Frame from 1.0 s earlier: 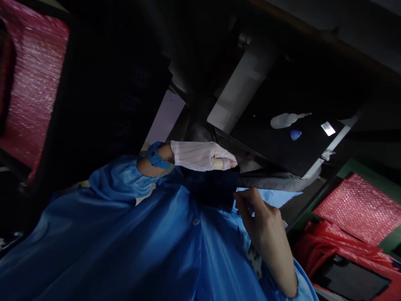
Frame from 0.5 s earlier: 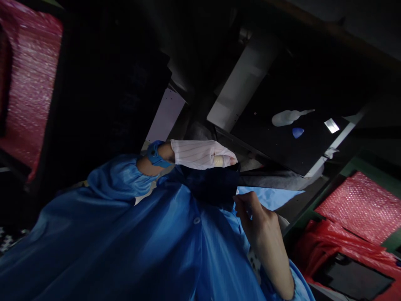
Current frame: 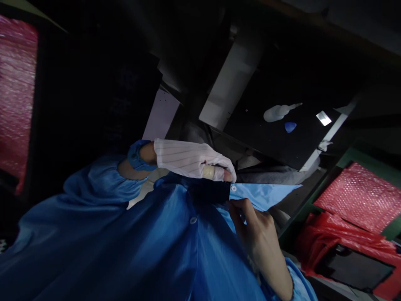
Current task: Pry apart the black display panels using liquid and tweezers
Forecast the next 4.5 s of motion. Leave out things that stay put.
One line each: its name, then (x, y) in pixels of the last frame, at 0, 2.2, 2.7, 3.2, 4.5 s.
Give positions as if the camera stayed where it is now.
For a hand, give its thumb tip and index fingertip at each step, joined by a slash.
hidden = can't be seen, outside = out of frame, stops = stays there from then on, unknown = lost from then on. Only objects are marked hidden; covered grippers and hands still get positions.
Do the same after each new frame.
black display panel: (208, 189) (219, 195) (221, 194) (221, 194) (205, 191)
right hand: (235, 204)/(230, 208) (229, 205)/(228, 213) (228, 205)/(227, 214) (230, 207)/(227, 214) (240, 194)/(236, 197)

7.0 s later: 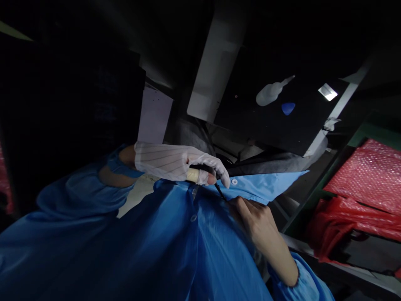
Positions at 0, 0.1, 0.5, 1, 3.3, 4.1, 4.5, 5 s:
black display panel: (221, 192) (221, 193) (220, 193) (220, 190) (202, 176) (207, 188) (211, 189) (202, 190)
right hand: (233, 203)/(232, 211) (233, 202)/(231, 211) (233, 203)/(232, 212) (235, 203)/(234, 213) (226, 218)/(235, 187) (250, 191)/(243, 187) (249, 191)/(242, 189) (232, 188)/(225, 186)

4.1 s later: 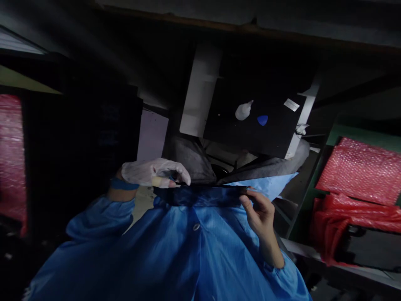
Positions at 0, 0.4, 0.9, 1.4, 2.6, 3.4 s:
thin clear plastic sheet: hidden hidden hidden hidden (225, 188) (224, 176)
left hand: (180, 185)/(183, 185) (203, 185)/(191, 192) (203, 194)/(208, 190) (213, 195)/(209, 194) (218, 188)/(203, 192) (228, 183)/(202, 186)
right hand: (240, 195)/(235, 193) (240, 195)/(235, 194) (224, 194)/(219, 193) (224, 198)/(227, 184) (227, 190)/(225, 188) (223, 181)/(223, 178)

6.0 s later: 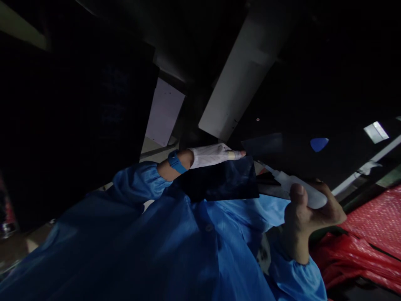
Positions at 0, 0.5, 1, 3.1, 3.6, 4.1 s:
black display panel: (219, 180) (220, 180) (221, 180) hidden (209, 187) (217, 206)
translucent squeeze bottle: (300, 190) (295, 188) (289, 190) (350, 220) (370, 159) (360, 155)
thin clear plastic sheet: (262, 145) (262, 145) (261, 144) hidden (266, 176) (259, 194)
left hand: (246, 158)/(216, 152) (259, 153)/(218, 153) (260, 154)/(218, 153) unknown
right hand: (293, 184)/(291, 189) (288, 182)/(287, 185) (282, 184)/(287, 191) (338, 224)/(337, 216) (353, 167)/outside (258, 223)/(261, 203)

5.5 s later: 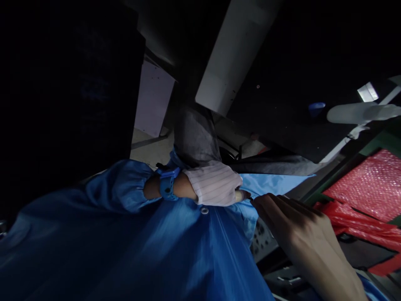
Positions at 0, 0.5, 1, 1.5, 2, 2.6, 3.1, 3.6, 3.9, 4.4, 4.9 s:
black display panel: (241, 194) (240, 195) (240, 198) (235, 199) (228, 196) (223, 194) (220, 189) (218, 188) (217, 188) (213, 184) (212, 182)
right hand: (274, 205)/(261, 211) (263, 203)/(260, 213) (251, 199)/(249, 204) (247, 199)/(246, 205) (244, 199)/(242, 202) (240, 199)/(238, 202) (239, 198)/(236, 199) (239, 197)/(236, 200) (238, 198)/(234, 201) (234, 199)/(230, 202) (233, 199)/(230, 204)

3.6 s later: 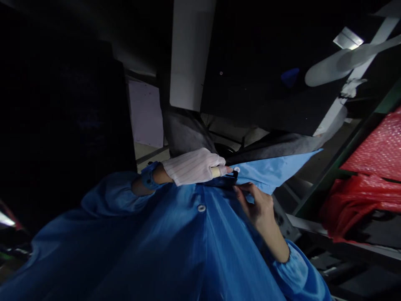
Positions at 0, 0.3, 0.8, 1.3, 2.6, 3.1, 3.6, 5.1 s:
black display panel: (212, 182) (211, 182) (208, 179) (206, 178) (205, 176) (201, 168) (167, 187) (194, 183)
left hand: (224, 168)/(209, 172) (225, 166)/(211, 169) (222, 159)/(210, 170) (221, 154)/(207, 169) (169, 144)/(157, 165) (150, 158)/(162, 162) (151, 183)/(157, 188) (184, 175)/(196, 186)
right hand: (235, 188)/(235, 192) (235, 189)/(234, 193) (233, 191)/(233, 195) (233, 191)/(233, 197) (217, 201)/(222, 184) (240, 192)/(240, 195) (210, 206)/(195, 207) (205, 190)/(195, 195)

